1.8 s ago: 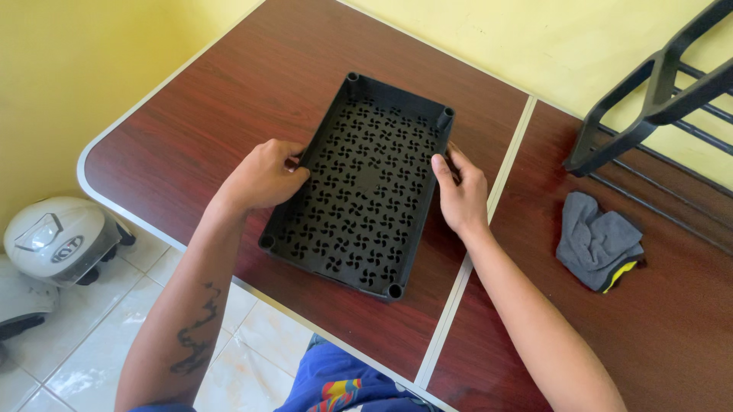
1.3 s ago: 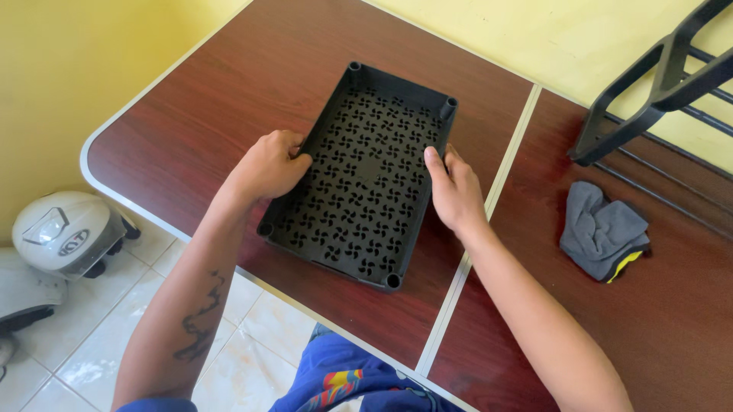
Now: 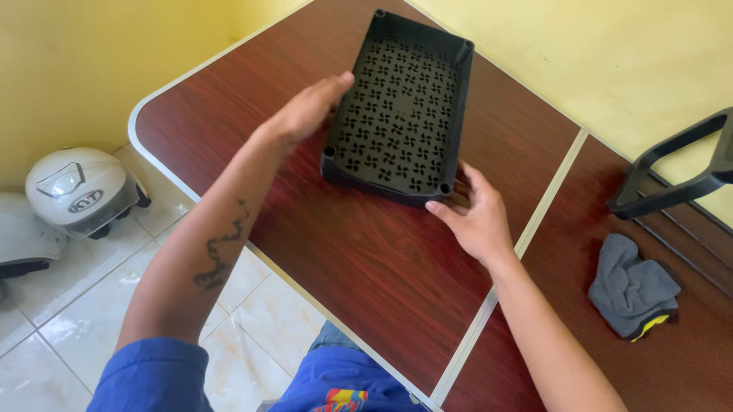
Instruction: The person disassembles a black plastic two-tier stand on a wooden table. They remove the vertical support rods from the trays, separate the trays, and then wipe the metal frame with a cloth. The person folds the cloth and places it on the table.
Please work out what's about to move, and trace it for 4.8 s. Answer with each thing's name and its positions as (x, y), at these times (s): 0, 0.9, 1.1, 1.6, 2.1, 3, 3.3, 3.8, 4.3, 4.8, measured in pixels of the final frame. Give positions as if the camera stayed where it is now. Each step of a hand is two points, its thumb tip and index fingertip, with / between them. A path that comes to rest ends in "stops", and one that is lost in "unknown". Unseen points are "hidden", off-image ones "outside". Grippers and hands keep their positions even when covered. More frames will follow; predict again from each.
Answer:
black perforated plastic tray: (401, 108) (365, 18) (363, 12) (365, 12) (373, 23) (461, 30) stops
gray and yellow cloth: (632, 288) (632, 288) (632, 288) (632, 288) (632, 288) (609, 283) (553, 308) (565, 339) (582, 317) (582, 317)
black rack frame: (689, 189) (689, 189) (689, 189) (689, 189) (689, 189) (689, 189) outside outside outside outside
thin black rod: (693, 269) (693, 269) (693, 269) (693, 269) (693, 269) (693, 269) (693, 269) (693, 269) (693, 269) (685, 314)
left hand: (347, 72)/(344, 78) (330, 80)/(274, 44) (334, 69)/(271, 35) (317, 80)/(267, 33) (338, 92)/(276, 47) (627, 223)/(630, 186) (640, 218)/(638, 203) (593, 197)/(598, 191) (590, 213)/(592, 206) (577, 226)/(586, 206)
right hand: (429, 206)/(453, 160) (355, 110)/(389, 78) (351, 106)/(387, 73) (344, 113)/(389, 69) (390, 141)/(417, 99) (605, 272)/(626, 265) (540, 280)/(559, 275) (540, 286)/(548, 274) (614, 232)/(634, 216) (586, 230)/(595, 218)

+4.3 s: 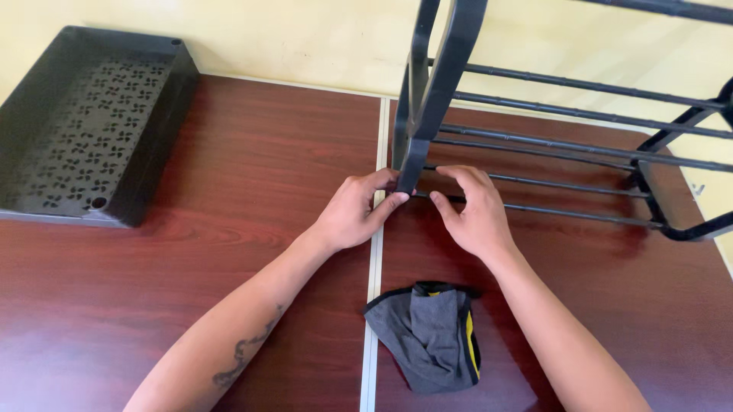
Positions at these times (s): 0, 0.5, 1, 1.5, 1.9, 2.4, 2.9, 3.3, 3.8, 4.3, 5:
black rack frame: (561, 120) (548, 127) (555, 127) (545, 128) (548, 130) (547, 130) (547, 129) (547, 128) (548, 126) (546, 124) (548, 120)
left hand: (402, 195)/(402, 186) (402, 212)/(398, 188) (407, 217)/(404, 191) (403, 218)/(399, 200) (401, 212)/(394, 201) (399, 211)/(397, 194) (398, 208)/(398, 183) (397, 209)/(397, 185) (394, 207)/(395, 179) (393, 205)/(393, 181) (405, 213)/(373, 174)
right hand: (434, 196)/(439, 173) (416, 205)/(416, 190) (411, 203)/(414, 193) (410, 202)/(410, 191) (405, 203)/(409, 194) (402, 203)/(412, 198) (402, 201)/(418, 201) (400, 201)/(420, 205) (398, 200)/(423, 205) (399, 194)/(422, 196) (491, 219)/(496, 202)

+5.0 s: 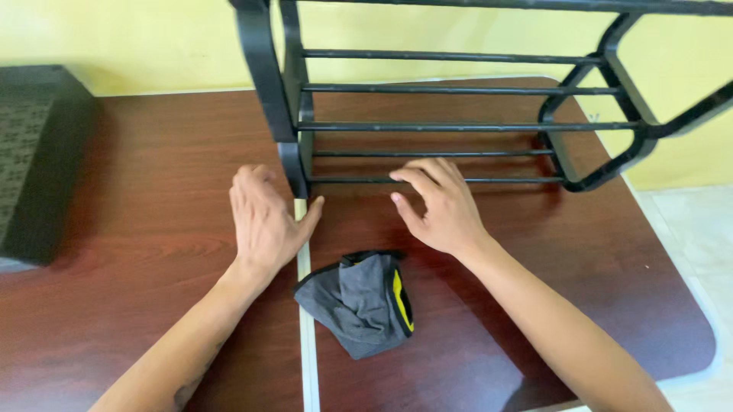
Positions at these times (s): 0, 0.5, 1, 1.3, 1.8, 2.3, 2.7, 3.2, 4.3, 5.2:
gray and yellow cloth: (360, 302) (360, 302) (360, 302) (360, 302) (360, 302) (360, 302) (364, 304) (461, 240) (477, 212) (423, 206)
black rack frame: (452, 94) (452, 94) (438, 80) (435, 81) (460, 91) stops
thin black rod: (435, 180) (461, 166) (432, 165) (420, 147) (435, 173) (402, 160) (383, 193) (378, 191) (369, 248) (353, 219)
left hand: (318, 203)/(272, 168) (522, 203)/(524, 174) (554, 172)/(562, 165) (556, 171)/(546, 170) (519, 225)/(539, 215) (492, 164)/(484, 141) (442, 214)/(467, 193) (364, 194)/(370, 181) (381, 250)/(377, 254) (356, 222)/(339, 226)
right hand: (400, 195)/(401, 178) (641, 154)/(655, 140) (628, 152)/(623, 149) (621, 155)/(615, 154) (627, 174)/(669, 179) (491, 227)/(490, 231) (366, 308)/(384, 271) (484, 250)/(499, 217) (466, 234)/(477, 197) (410, 226)/(409, 197)

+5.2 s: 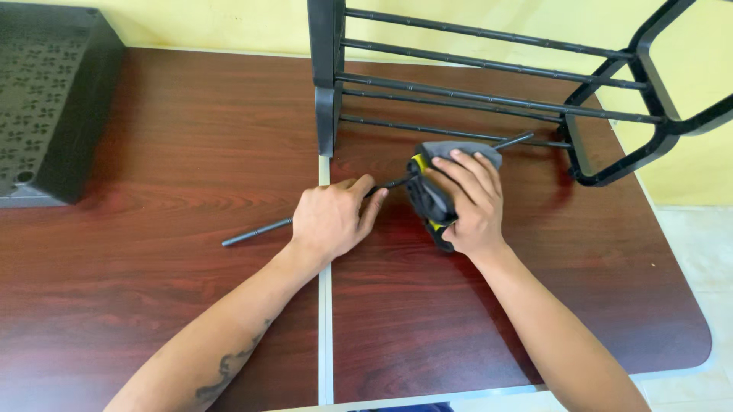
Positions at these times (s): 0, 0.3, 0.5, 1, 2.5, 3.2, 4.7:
gray and yellow cloth: (441, 189) (491, 160) (492, 161) (489, 165) (492, 193) (506, 167) (470, 231)
thin black rod: (380, 189) (382, 185) (381, 187) (380, 192) (452, 205) (500, 186) (520, 242)
left hand: (384, 191)/(366, 195) (384, 189)/(364, 193) (386, 190)/(369, 192) (390, 194)/(373, 196) (418, 210)/(399, 246) (429, 260)/(459, 207) (426, 217)/(456, 178)
right hand: (434, 201)/(436, 171) (480, 159)/(492, 135) (480, 157)/(490, 140) (485, 160)/(495, 149) (484, 196)/(500, 165) (527, 158)/(512, 144) (499, 251)/(488, 208)

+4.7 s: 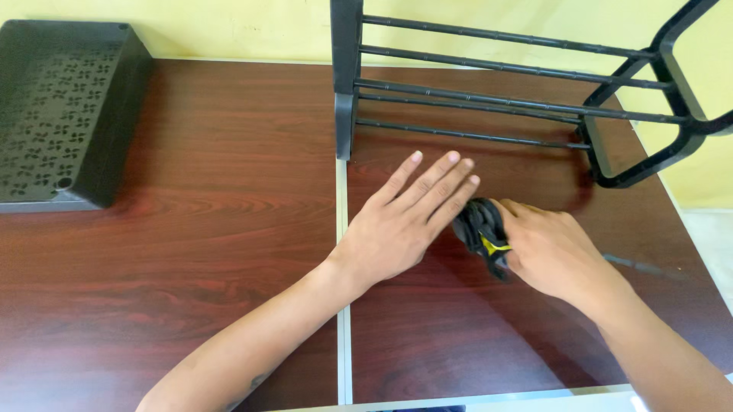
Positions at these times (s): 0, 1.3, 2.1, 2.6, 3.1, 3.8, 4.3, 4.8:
gray and yellow cloth: (482, 232) (449, 220) (408, 226) (309, 191) (236, 203) (229, 193) (183, 200) (280, 190)
thin black rod: (533, 243) (472, 225) (350, 238) (186, 272) (124, 157) (139, 150) (127, 156) (153, 168)
left hand: (437, 216)/(467, 178) (389, 212)/(367, 218) (235, 260)/(222, 272) (36, 357)/(45, 342) (66, 310)/(77, 272) (98, 254)/(92, 241) (111, 246)/(100, 254) (234, 216)/(229, 162)
right hand: (511, 252)/(500, 210) (457, 212)/(465, 206) (414, 213)/(419, 208) (309, 196)/(317, 175) (237, 193)/(237, 173) (227, 193)/(233, 167) (172, 192)/(186, 196) (302, 164)/(288, 146)

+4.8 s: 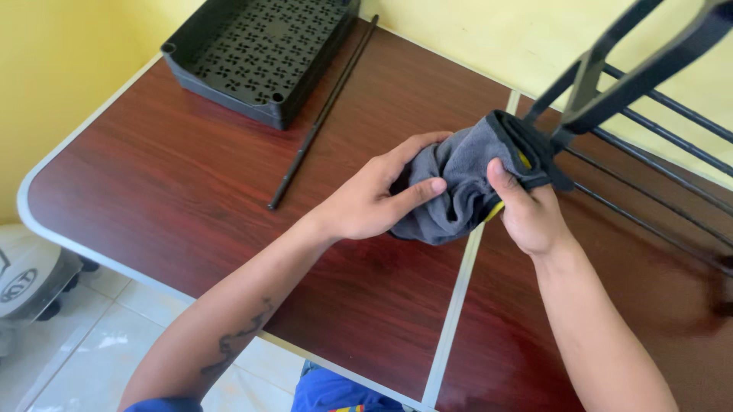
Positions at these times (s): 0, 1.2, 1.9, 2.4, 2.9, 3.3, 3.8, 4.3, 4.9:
gray and yellow cloth: (472, 180) (515, 234) (545, 213) (511, 278) (521, 276) (510, 260) (528, 255) (525, 255) (519, 255)
left hand: (441, 187)/(449, 137) (446, 244)/(463, 232) (460, 192)/(473, 184) (426, 330)/(468, 282) (464, 281)/(478, 261) (458, 202)/(472, 198) (497, 222)/(505, 195) (484, 289)/(514, 236) (469, 209)/(477, 196)
right hand: (495, 164)/(483, 142) (564, 298)/(576, 267) (660, 248)/(670, 241) (591, 363)/(583, 349) (591, 287)/(583, 287) (586, 256)/(591, 258) (608, 272)/(621, 239) (533, 275)/(582, 226) (591, 254)/(596, 247)

